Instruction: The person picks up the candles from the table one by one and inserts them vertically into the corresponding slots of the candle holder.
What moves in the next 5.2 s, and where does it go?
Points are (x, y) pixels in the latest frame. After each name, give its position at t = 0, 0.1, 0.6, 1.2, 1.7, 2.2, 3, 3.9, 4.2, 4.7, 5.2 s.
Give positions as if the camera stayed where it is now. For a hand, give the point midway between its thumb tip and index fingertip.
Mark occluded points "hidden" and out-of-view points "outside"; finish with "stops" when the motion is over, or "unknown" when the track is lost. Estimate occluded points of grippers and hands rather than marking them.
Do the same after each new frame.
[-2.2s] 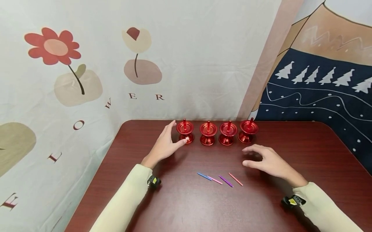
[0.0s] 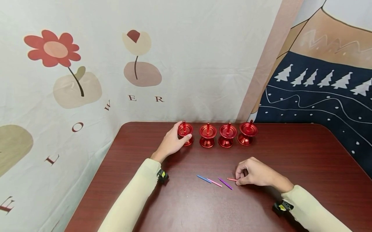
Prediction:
red metal candle holder: (185, 133) (185, 133) (185, 133) (185, 135) (185, 138) (185, 140) (186, 147) stops
thin coral-red candle: (234, 180) (234, 180) (235, 181) (233, 175) (229, 165) (225, 158) (207, 143) (187, 131) stops
left hand: (181, 128) (181, 128) (181, 129) (181, 130) (181, 134) (182, 137) (183, 144) stops
right hand: (233, 183) (233, 183) (234, 182) (232, 177) (227, 169) (222, 162) (201, 147) (181, 133) stops

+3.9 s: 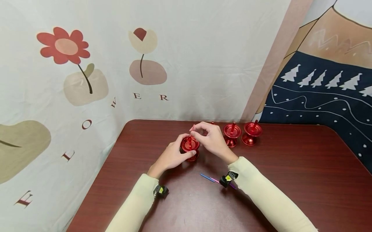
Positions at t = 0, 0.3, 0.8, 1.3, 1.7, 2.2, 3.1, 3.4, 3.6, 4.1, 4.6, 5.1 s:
left hand: (187, 144) (188, 143) (187, 143) (187, 144) (187, 144) (186, 143) (185, 143) (185, 143) (185, 143) (185, 143) (183, 142) (179, 137)
right hand: (186, 132) (185, 133) (184, 134) (183, 134) (184, 134) (184, 134) (183, 134) (183, 133) (182, 133) (182, 135) (194, 141) (215, 160)

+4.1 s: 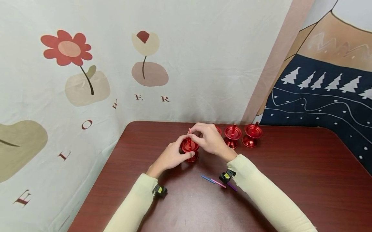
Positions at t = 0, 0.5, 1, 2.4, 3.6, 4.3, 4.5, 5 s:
red metal candle holder: (219, 130) (219, 130) (219, 130) (219, 130) (217, 136) (216, 137) (217, 139) (216, 144)
thin purple candle: (232, 186) (232, 186) (232, 186) (232, 186) (231, 184) (232, 185) (233, 182) (232, 167)
left hand: (186, 144) (184, 143) (181, 137) (209, 144) (209, 130) (209, 132) (210, 133) (210, 138)
right hand: (183, 135) (196, 142) (216, 161) (226, 180) (229, 188) (233, 187) (232, 185) (228, 173)

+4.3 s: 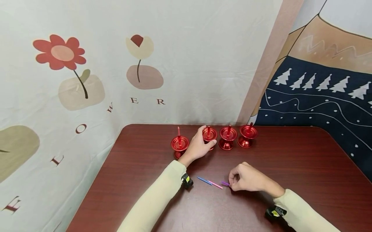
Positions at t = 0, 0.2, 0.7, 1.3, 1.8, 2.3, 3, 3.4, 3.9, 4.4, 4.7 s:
red metal candle holder: (209, 137) (210, 139) (209, 143) (209, 148) (209, 149) (209, 149) (209, 149) (208, 149) (208, 147) (206, 145) (205, 143)
thin purple candle: (227, 184) (228, 182) (228, 167) (221, 146) (215, 133) (211, 132) (210, 133) (209, 133) (208, 132) (206, 130) (205, 129)
left hand: (205, 133) (205, 134) (206, 139) (206, 143) (206, 145) (206, 144) (206, 145) (205, 145) (204, 143) (202, 140) (201, 138)
right hand: (229, 187) (228, 185) (224, 174) (215, 151) (208, 137) (205, 136) (203, 137) (204, 137) (207, 140) (220, 143) (227, 141)

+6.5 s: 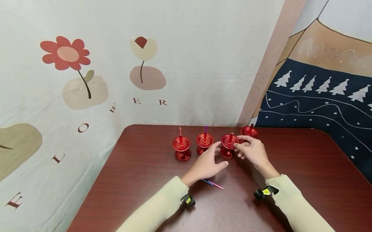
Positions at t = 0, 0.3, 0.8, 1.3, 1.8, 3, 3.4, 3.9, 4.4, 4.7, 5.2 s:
thin pink candle: (216, 185) (216, 185) (216, 185) (216, 185) (216, 184) (220, 185) (221, 186) (221, 183) (224, 175) (228, 167) (234, 156)
right hand: (231, 140) (231, 144) (234, 151) (221, 179) (214, 186) (221, 188) (220, 188) (223, 184) (223, 177) (226, 170) (230, 164)

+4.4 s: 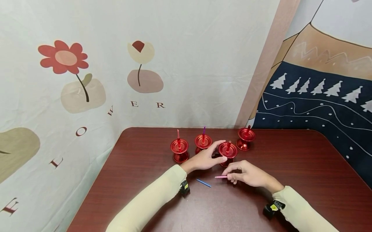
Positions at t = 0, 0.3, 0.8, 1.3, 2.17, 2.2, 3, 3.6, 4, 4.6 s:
thin pink candle: (222, 177) (226, 169) (232, 158) (235, 137) (232, 136) stops
right hand: (221, 178) (224, 172) (228, 165) (229, 142) (226, 141) stops

